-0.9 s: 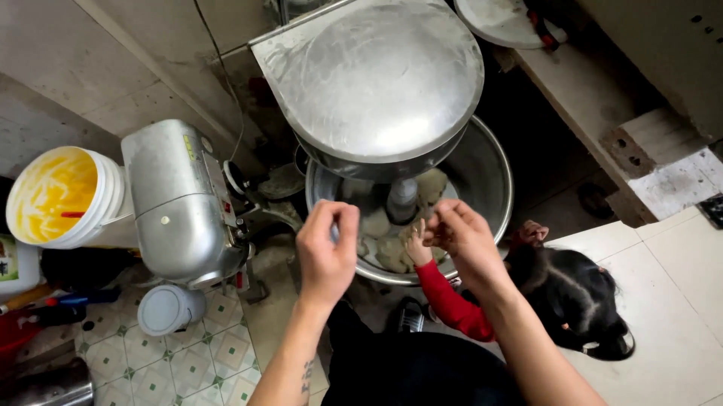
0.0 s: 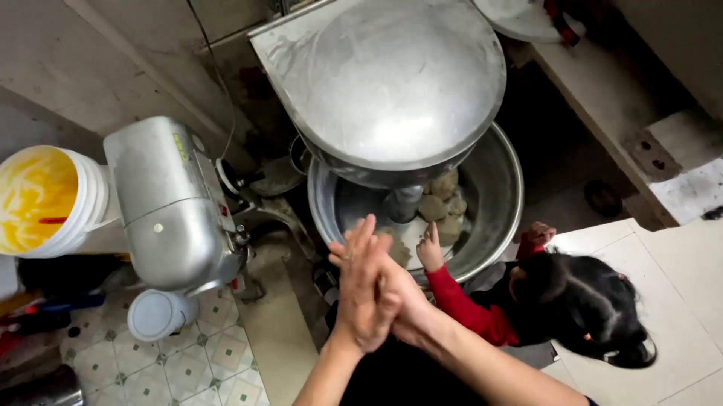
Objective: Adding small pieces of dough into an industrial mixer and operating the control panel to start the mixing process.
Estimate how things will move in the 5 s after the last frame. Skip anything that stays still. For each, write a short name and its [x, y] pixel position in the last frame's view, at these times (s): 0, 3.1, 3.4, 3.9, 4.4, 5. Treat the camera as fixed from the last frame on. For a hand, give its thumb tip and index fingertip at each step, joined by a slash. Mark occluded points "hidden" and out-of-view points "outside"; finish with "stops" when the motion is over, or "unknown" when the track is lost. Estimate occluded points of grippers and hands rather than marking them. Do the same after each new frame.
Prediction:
left hand: [392, 298]/[386, 236] [317, 160]/[308, 132] [295, 228]/[286, 208] [298, 266]/[298, 254] [278, 299]/[281, 290] [297, 310]/[296, 303]
right hand: [369, 257]/[339, 231] outside/[431, 320] [419, 250]/[415, 237] [394, 261]/[398, 253] [380, 244]/[389, 256] [400, 236]/[403, 234]

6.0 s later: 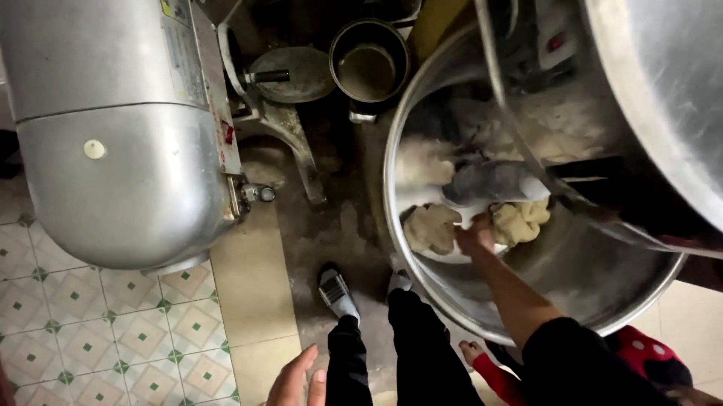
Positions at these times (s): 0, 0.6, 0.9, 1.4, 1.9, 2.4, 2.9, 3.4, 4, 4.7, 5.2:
small lump of dough: hidden hidden [509, 292] outside outside outside outside outside stops
left hand: [319, 372]/[315, 349] [350, 354]/[348, 335] [392, 361]/[393, 325] outside outside outside outside outside unknown
right hand: [451, 226]/[466, 220] [464, 255]/[463, 254] [506, 292]/[511, 291] outside outside outside outside outside outside outside outside

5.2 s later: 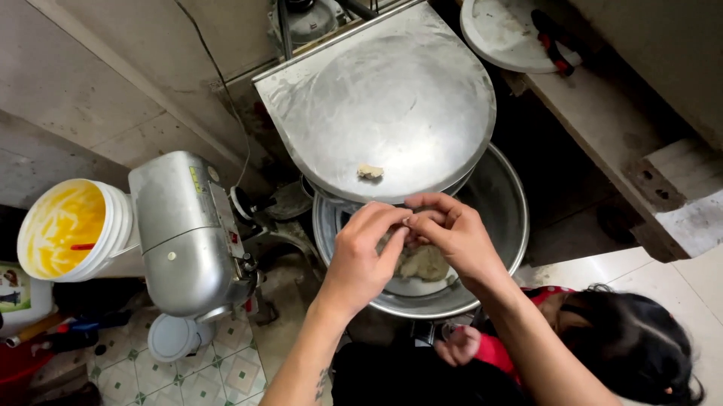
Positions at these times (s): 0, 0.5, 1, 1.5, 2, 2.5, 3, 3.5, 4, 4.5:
right hand: [406, 218]/[404, 210] [408, 216]/[405, 209] [407, 210]/[405, 208] [408, 207]/[408, 194] [407, 207]/[406, 211] [411, 211]/[406, 207] [416, 210]/[410, 220] [411, 214]/[404, 220] [413, 211]/[406, 210] [413, 215]/[401, 210]

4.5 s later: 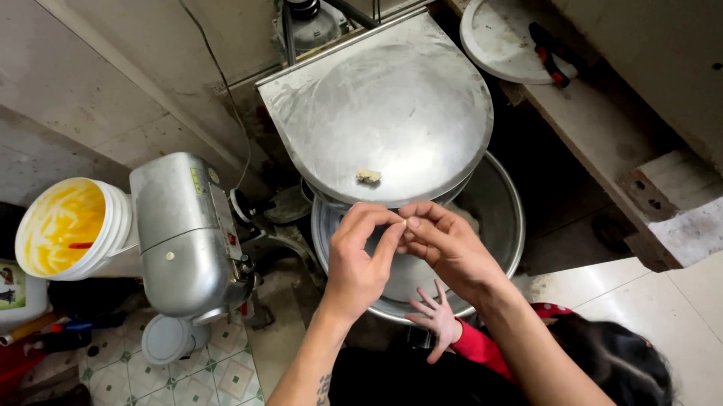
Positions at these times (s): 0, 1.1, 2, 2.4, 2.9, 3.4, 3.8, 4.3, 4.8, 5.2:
small lump of dough: [368, 177] [364, 178] [356, 152] [346, 145] [358, 165] [354, 156] [347, 148] [366, 158] stops
tiny pinch of dough: hidden hidden hidden hidden hidden hidden [370, 174] [392, 171] [363, 181] [355, 194]
left hand: [400, 223]/[403, 224] [357, 183]/[355, 167] [355, 148]/[351, 148] [342, 139]/[345, 135] [357, 158]/[366, 156] [361, 162]/[367, 150] [358, 151]/[362, 147] [358, 175]/[366, 124] [361, 190]/[357, 174] [346, 186]/[352, 184]
right hand: [409, 218]/[398, 213] [490, 277]/[457, 291] [477, 282]/[453, 289] [461, 289]/[451, 298] [364, 167]/[374, 151] [368, 154]/[370, 161] [370, 165]/[368, 176] [394, 171]/[395, 167] [368, 180]/[365, 175] [360, 190]/[360, 189]

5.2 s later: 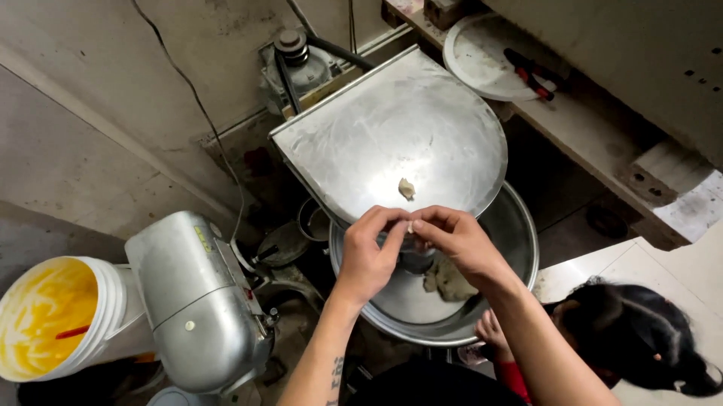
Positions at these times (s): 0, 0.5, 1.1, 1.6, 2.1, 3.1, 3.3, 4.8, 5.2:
tiny pinch of dough: [410, 227] [411, 228] [412, 231] [412, 229] [415, 226] [427, 227] [424, 225] [426, 229] [429, 230]
left hand: [405, 221]/[411, 218] [408, 227]/[415, 225] [406, 225]/[413, 223] [409, 227]/[414, 229] [409, 229]/[413, 227] [422, 230]/[426, 231] [428, 234]/[424, 224] [425, 233]/[428, 233] [425, 230]/[427, 231]
right hand: [413, 222]/[407, 220] [414, 228]/[409, 227] [414, 227]/[409, 225] [413, 230]/[410, 227] [423, 228]/[410, 221] [431, 217]/[424, 223] [427, 223]/[422, 218] [427, 225]/[421, 230] [429, 223]/[422, 214]

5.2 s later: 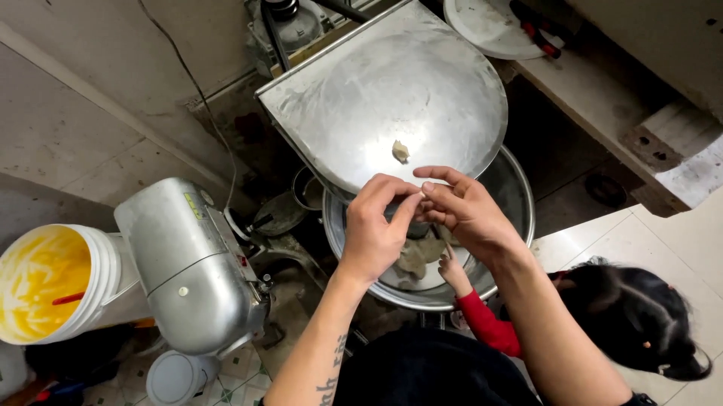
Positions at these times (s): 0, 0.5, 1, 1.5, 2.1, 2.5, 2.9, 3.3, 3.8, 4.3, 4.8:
small lump of dough: [400, 152] [400, 152] [400, 152] [400, 152] [400, 152] [400, 152] [400, 152] [400, 152] [400, 152] [399, 152] [445, 204]
left hand: [417, 192]/[419, 193] [419, 194]/[420, 194] [419, 193]/[421, 193] [420, 196]/[418, 199] [418, 197]/[418, 198] [417, 197]/[418, 197] [418, 197]/[420, 201] [433, 219]/[440, 214] [413, 233]/[424, 228] [399, 156]/[391, 141] [457, 206]/[462, 198]
right hand: [422, 186]/[415, 177] [421, 185]/[414, 189] [423, 187]/[416, 187] [421, 188]/[413, 187] [422, 191]/[412, 191] [422, 191]/[415, 194] [424, 191]/[412, 195] [439, 196]/[418, 206] [483, 261]/[480, 270] [468, 221]/[456, 224] [452, 201]/[444, 208]

